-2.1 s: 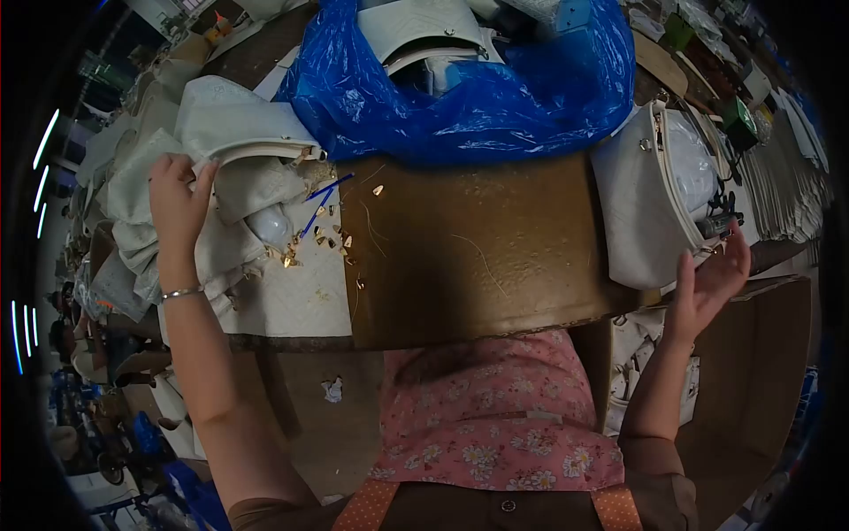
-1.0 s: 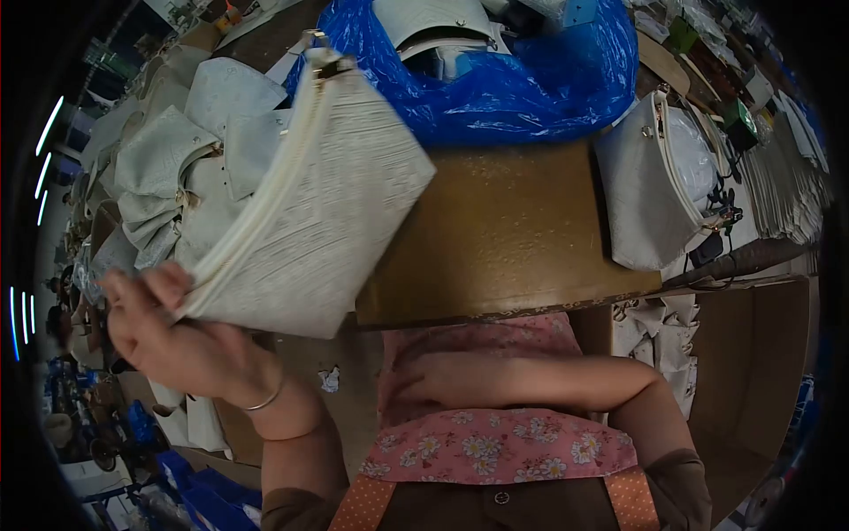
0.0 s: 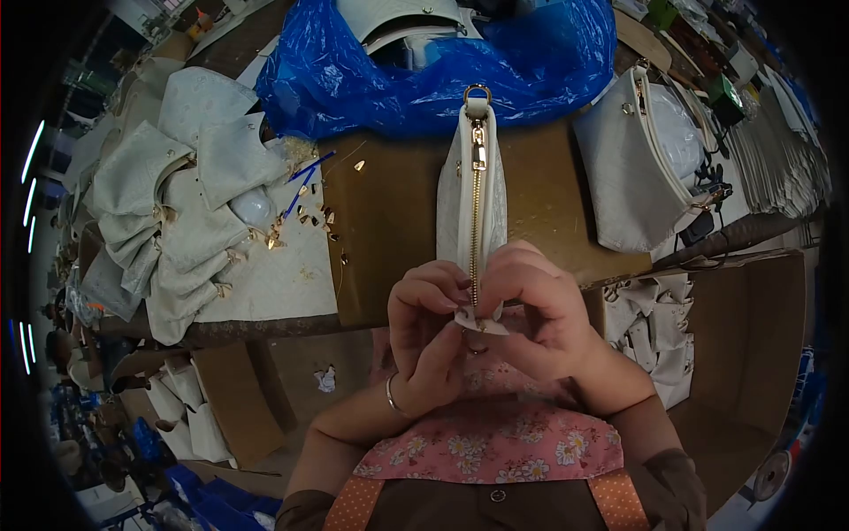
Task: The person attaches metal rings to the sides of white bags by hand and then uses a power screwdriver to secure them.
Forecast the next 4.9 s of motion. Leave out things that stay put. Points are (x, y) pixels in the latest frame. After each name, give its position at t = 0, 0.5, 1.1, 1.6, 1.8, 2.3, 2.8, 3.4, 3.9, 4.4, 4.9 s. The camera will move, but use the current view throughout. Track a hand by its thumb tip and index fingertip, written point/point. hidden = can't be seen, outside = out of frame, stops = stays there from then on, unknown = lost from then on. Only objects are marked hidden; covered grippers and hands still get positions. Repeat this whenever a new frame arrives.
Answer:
small gold zipper end cap: hidden hidden hidden hidden hidden hidden hidden (363, 198) (479, 299) (478, 303) (473, 306)
left hand: (455, 326)/(441, 303) (492, 347)/(470, 319) (494, 316)/(500, 296) (493, 308)/(485, 293) (468, 314)/(474, 289) (459, 315)/(463, 299) (350, 179)/(367, 171) (396, 191)/(396, 176) (475, 322)/(454, 295) (471, 324)/(456, 295) (467, 326)/(464, 297)
right hand: (489, 331)/(487, 303) (521, 316)/(520, 302) (515, 318)/(512, 300) (509, 317)/(504, 295) (506, 319)/(499, 296) (501, 318)/(489, 305) (494, 313)/(497, 310) (488, 312)/(497, 310) (493, 311)/(499, 307) (489, 319)/(488, 314) (487, 324)/(486, 320)

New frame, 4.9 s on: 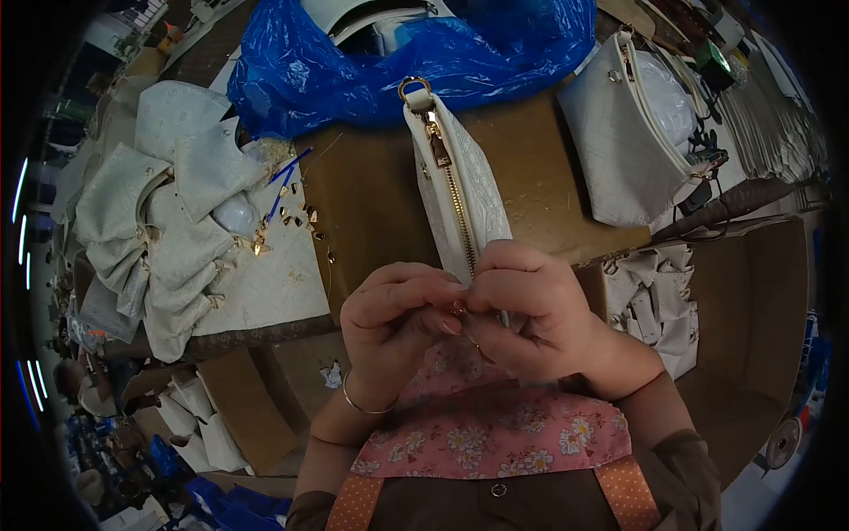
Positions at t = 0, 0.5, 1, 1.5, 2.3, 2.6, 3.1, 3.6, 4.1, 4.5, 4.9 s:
white zippered handbag: (458, 186) (457, 189) (460, 184) (459, 183) (475, 190) (554, 131) stops
white zippered handbag: (211, 169) (211, 169) (211, 169) (211, 169) (211, 169) (207, 165) (179, 170) (417, 178) (408, 176) (403, 163) (406, 160)
small gold zipper end cap: (458, 307) (457, 309) (458, 311) (466, 311) (557, 258) (617, 153) (633, 147) stops
left hand: (457, 324)/(451, 293) (465, 330)/(460, 286) (448, 311)/(455, 295) (453, 309)/(458, 291) (416, 261)/(399, 201) (193, 167)/(163, 160) (161, 213)/(151, 208) (430, 278)/(405, 232) (407, 284)/(412, 246) (429, 285)/(438, 254) (424, 268)/(419, 258)
right hand: (477, 320)/(476, 316) (481, 321)/(479, 316) (484, 315)/(490, 313) (492, 317)/(478, 310) (508, 283)/(516, 237) (581, 195)/(597, 141) (588, 336)/(667, 272) (442, 306)/(422, 224) (473, 294)/(466, 260) (469, 275)/(453, 254) (453, 278)/(448, 259)

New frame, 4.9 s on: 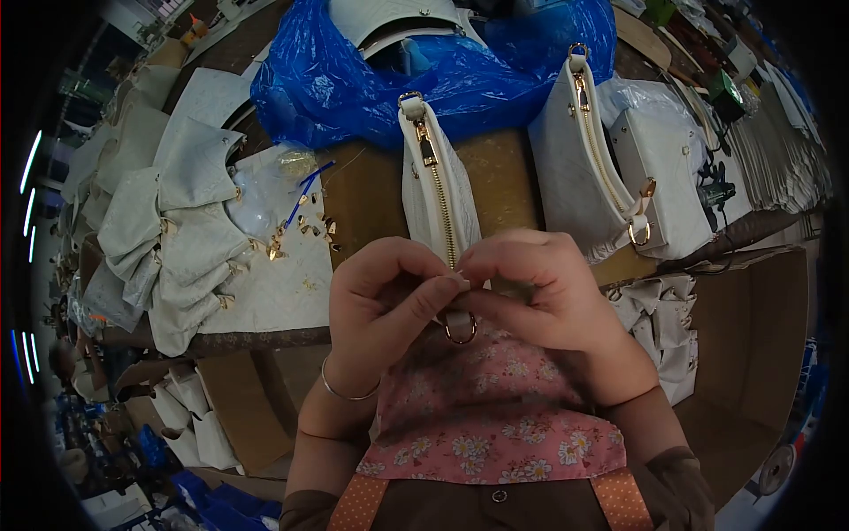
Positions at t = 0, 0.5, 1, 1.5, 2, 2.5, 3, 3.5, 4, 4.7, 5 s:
white zippered handbag: (438, 186) (443, 183) (445, 187) (436, 198) (430, 201) (433, 200) (433, 184) (438, 185) (437, 184) (444, 181) (446, 180)
small gold zipper end cap: hidden hidden hidden hidden hidden hidden (427, 269) (432, 290) (433, 294) (438, 292) (445, 293)
left hand: (450, 290)/(446, 281) (424, 301)/(435, 280) (434, 296)/(443, 279) (303, 204)/(299, 198) (311, 200)/(307, 194) (317, 196)/(313, 190) (411, 269)/(428, 256) (418, 290)/(432, 279) (420, 288)/(432, 281) (427, 283)/(438, 279) (435, 285)/(446, 280)
right hand: (474, 301)/(471, 283) (475, 298)/(463, 282) (477, 299)/(470, 286) (465, 304)/(478, 303) (457, 310)/(466, 310) (457, 311)/(459, 307) (457, 307)/(462, 302) (457, 307)/(464, 298) (458, 305)/(466, 302) (458, 302)/(467, 299) (470, 307)/(472, 297)

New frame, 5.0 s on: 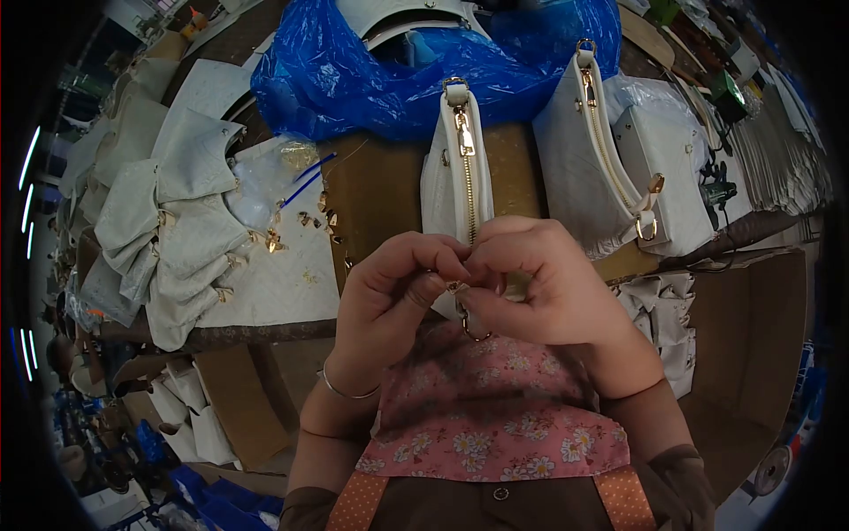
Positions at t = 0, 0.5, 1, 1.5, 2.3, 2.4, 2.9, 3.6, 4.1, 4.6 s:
white zippered handbag: (456, 170) (460, 169) (465, 168) (458, 166) (458, 162) (461, 162) (467, 169) (469, 174) (497, 191) (582, 153)
small gold zipper end cap: (454, 285) (461, 284) (461, 282) (452, 284) (448, 268) (447, 276) (465, 260) (484, 268) (534, 244) (581, 221)
left hand: (444, 277)/(455, 272) (452, 277)/(466, 272) (452, 273)/(466, 267) (443, 276)/(455, 272) (440, 284)/(457, 248) (440, 292)/(457, 248) (455, 289)/(469, 238) (481, 265)/(489, 253) (530, 319)/(474, 211) (585, 246)/(563, 164)
right hand: (479, 300)/(481, 289) (487, 300)/(493, 291) (479, 295)/(488, 285) (483, 302)/(474, 285) (475, 295)/(461, 280) (479, 296)/(462, 283) (488, 287)/(481, 273) (505, 294)/(501, 278) (547, 266)/(543, 256) (574, 336)/(606, 275)

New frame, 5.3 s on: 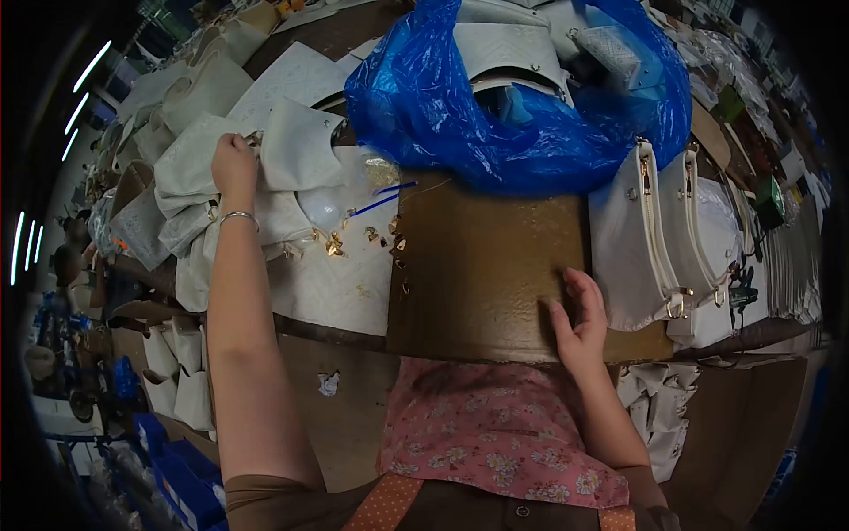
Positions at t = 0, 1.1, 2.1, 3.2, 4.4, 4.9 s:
white zippered handbag: (297, 146) (510, 257) (513, 267) (519, 267) (530, 277) (526, 275)
small gold zipper end cap: hidden hidden hidden hidden (383, 227) (460, 316)
left hand: (254, 137)/(234, 136) (477, 332)/(469, 289) (487, 367)/(510, 349) (471, 359)/(484, 346) (398, 219)/(392, 213) (454, 317)/(468, 306)
right hand: (555, 306)/(569, 274) (486, 396)/(526, 289) (519, 380)/(521, 348) (503, 363)/(500, 351) (503, 357)/(511, 359) (500, 360)/(507, 359)

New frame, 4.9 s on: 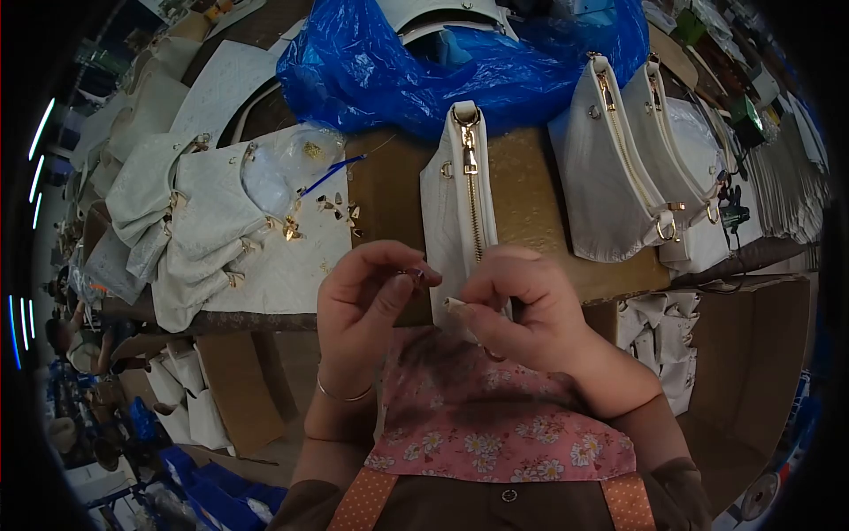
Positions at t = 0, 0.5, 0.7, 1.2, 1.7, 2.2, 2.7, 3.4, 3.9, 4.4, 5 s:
white zippered handbag: (459, 206) (478, 203) (476, 203) (467, 202) (483, 200) (500, 196) (540, 174) stops
white zippered handbag: (216, 194) (216, 194) (216, 194) (216, 194) (216, 194) (216, 194) (216, 194) (217, 192) (471, 226) (462, 222) (482, 206)
small gold zipper end cap: (415, 273) (457, 302) (458, 305) (455, 308) (461, 310) (509, 269) (572, 211) stops
left hand: (404, 275)/(418, 260) (439, 301)/(448, 290) (441, 302)/(447, 292) (448, 303)/(455, 291) (456, 305)/(463, 293) (512, 322)/(482, 229) (525, 283)/(517, 194) (182, 223)/(174, 233) (438, 291)/(434, 283) (433, 335)/(440, 303) (485, 354)/(493, 317)
right hand: (466, 316)/(475, 314) (475, 314)/(484, 314) (476, 312)/(482, 311) (474, 312)/(480, 310) (481, 322)/(480, 315) (529, 294)/(524, 295) (493, 344)/(482, 302) (481, 309)/(475, 257) (449, 331)/(467, 225) (487, 372)/(478, 307) (499, 333)/(509, 322)

